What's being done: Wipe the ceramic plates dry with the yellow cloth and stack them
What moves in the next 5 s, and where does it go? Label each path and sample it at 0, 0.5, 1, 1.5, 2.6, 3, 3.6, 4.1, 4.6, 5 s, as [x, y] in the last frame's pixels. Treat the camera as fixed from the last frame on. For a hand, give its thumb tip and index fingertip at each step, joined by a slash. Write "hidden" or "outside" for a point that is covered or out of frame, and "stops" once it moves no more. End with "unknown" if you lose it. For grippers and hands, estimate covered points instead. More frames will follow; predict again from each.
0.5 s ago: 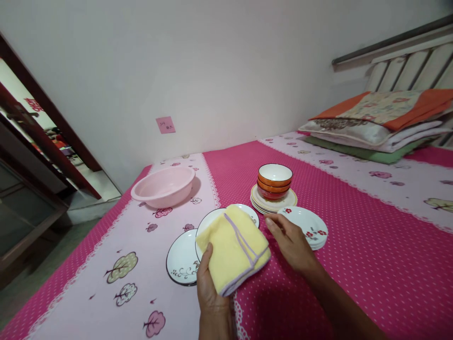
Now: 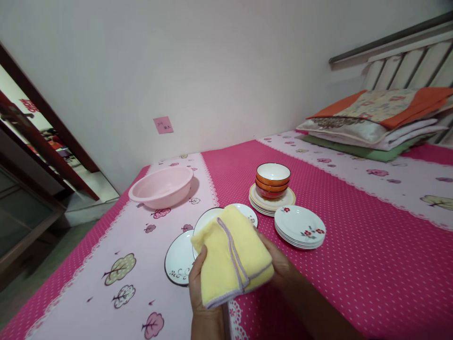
yellow cloth with purple trim: [231, 256] [249, 244] [242, 256] [244, 255] [245, 245] [235, 261] [236, 274] [273, 212] [257, 241] [264, 259]
white dark-rimmed plate with brown flowers: [215, 238] [224, 241] [230, 243] [233, 246] [236, 248] [220, 245] [218, 249] [241, 259] [249, 269] [252, 279]
left hand: [209, 248]/[219, 239] [219, 246]/[225, 238] [221, 240]/[239, 236] [223, 241]/[224, 229] [213, 239]/[224, 227] [200, 243]/[220, 234] [196, 241]/[215, 233] [227, 244]/[229, 236] [234, 248]/[237, 237] [239, 256]/[244, 252]
right hand: [249, 228]/[235, 232] [269, 219]/[268, 207] [252, 239]/[244, 226] [231, 258]/[219, 239] [236, 249]/[227, 226] [233, 299]/[223, 248] [247, 303]/[223, 283] [267, 223]/[267, 203] [253, 247]/[247, 219] [248, 255]/[249, 240]

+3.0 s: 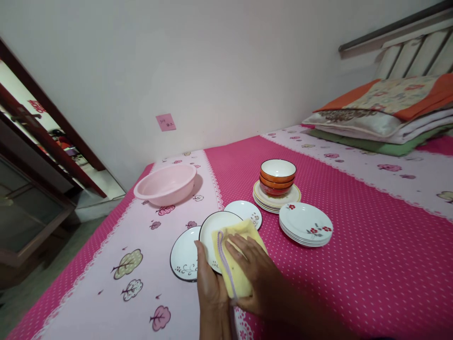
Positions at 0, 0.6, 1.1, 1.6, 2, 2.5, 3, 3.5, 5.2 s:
yellow cloth with purple trim: [239, 258] [239, 271] [277, 210] [261, 240] [268, 257] [261, 250] [253, 256] [262, 255] hidden
white dark-rimmed plate with brown flowers: [224, 243] [222, 246] [245, 256] [252, 267] [256, 277] [236, 257] [232, 243] [237, 267] [237, 254]
left hand: [204, 240]/[223, 231] [200, 238]/[218, 230] [231, 242]/[232, 234] [237, 246]/[241, 234] [242, 254]/[248, 250] [216, 240]/[219, 234] [217, 241]/[212, 233] [224, 243]/[225, 236] [216, 237]/[218, 231]
right hand: [237, 295]/[227, 245] [251, 300]/[227, 280] [271, 222]/[271, 200] [257, 245]/[251, 217] [252, 253]/[253, 238] [249, 232]/[247, 227] [247, 238]/[236, 234] [250, 251]/[244, 243] unknown

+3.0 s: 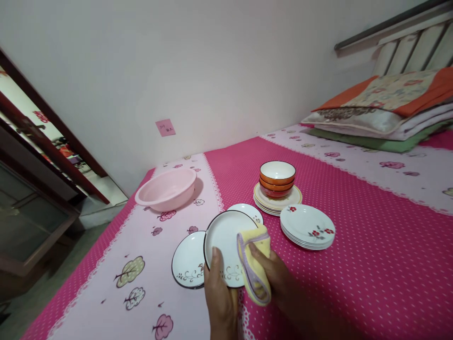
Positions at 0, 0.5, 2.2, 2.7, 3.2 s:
yellow cloth with purple trim: [255, 262] [262, 261] hidden hidden [267, 247]
white dark-rimmed plate with brown flowers: [233, 248] [238, 273] [238, 260] [227, 255] [240, 240]
left hand: [218, 246]/[213, 238] [224, 249]/[225, 242] [217, 243]/[219, 236] [203, 242]/[208, 240] [219, 240]/[218, 260]
right hand: [248, 243]/[238, 239] [251, 257]/[245, 248] unknown

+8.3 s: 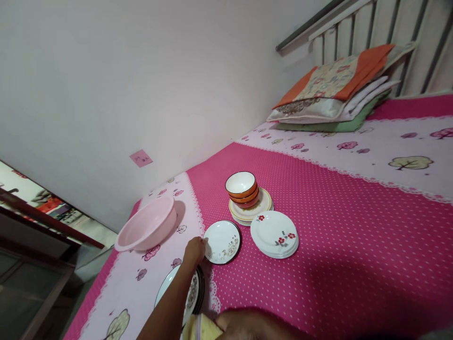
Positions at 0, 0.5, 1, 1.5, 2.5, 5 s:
yellow cloth with purple trim: hidden hidden [204, 330] [201, 334] [205, 331] outside
white dark-rimmed plate with brown flowers: [222, 242] [219, 240] [214, 237] [215, 238] stops
white dark-rimmed plate with brown flowers: [177, 293] [177, 293] [177, 293] [177, 293] [177, 293] [170, 309]
left hand: [209, 239]/[205, 238] [208, 240]/[203, 238] [204, 238]/[199, 236] [205, 239]/[200, 237] [207, 228]/[203, 226] [146, 322]/[153, 327]

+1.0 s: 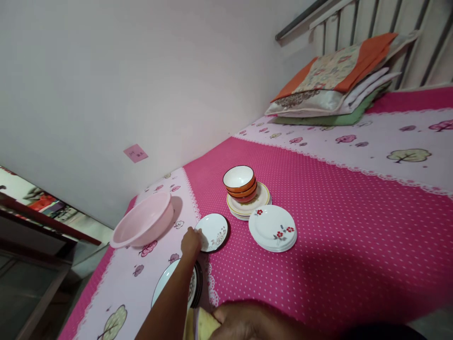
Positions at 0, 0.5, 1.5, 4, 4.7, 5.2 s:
yellow cloth with purple trim: [201, 325] [199, 329] [202, 327] outside outside [208, 305]
white dark-rimmed plate with brown flowers: [174, 287] [174, 287] [174, 287] [167, 306] [165, 270] [182, 269]
left hand: [201, 233]/[196, 232] [202, 234]/[197, 232] [204, 224]/[200, 222] [143, 319]/[149, 323] [150, 282]/[155, 269] [161, 282]/[168, 266]
right hand: outside outside outside outside [202, 339]/outside unknown

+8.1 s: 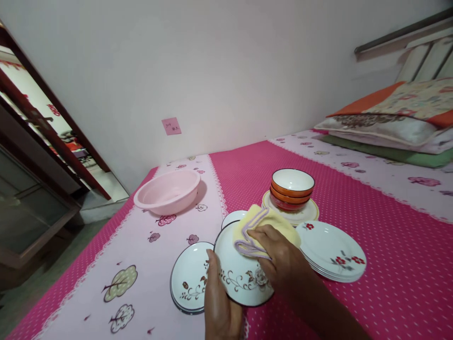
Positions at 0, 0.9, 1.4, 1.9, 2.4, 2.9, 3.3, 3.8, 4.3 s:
yellow cloth with purple trim: [263, 234] [289, 226] [245, 242] [262, 276] [267, 267] [242, 258] [262, 266] [240, 262] [254, 266]
white dark-rimmed plate with brown flowers: [245, 263] [235, 262] [247, 273] [252, 289] [245, 279] [219, 255] [235, 275] [215, 261] [228, 270]
left hand: [216, 249]/[231, 239] [202, 251]/[216, 241] [216, 248]/[234, 238] [239, 256]/[250, 271] [227, 253]/[233, 251] [199, 254]/[204, 242] [214, 254]/[207, 241] [192, 257]/[190, 249] [205, 251]/[202, 240]
right hand: [262, 255]/[244, 239] [295, 227]/[283, 218] [241, 270]/[235, 244] [254, 264]/[244, 234] [254, 253]/[249, 239] [239, 242]/[236, 240] [252, 254]/[245, 246] [235, 249]/[231, 243] [246, 254]/[239, 242]

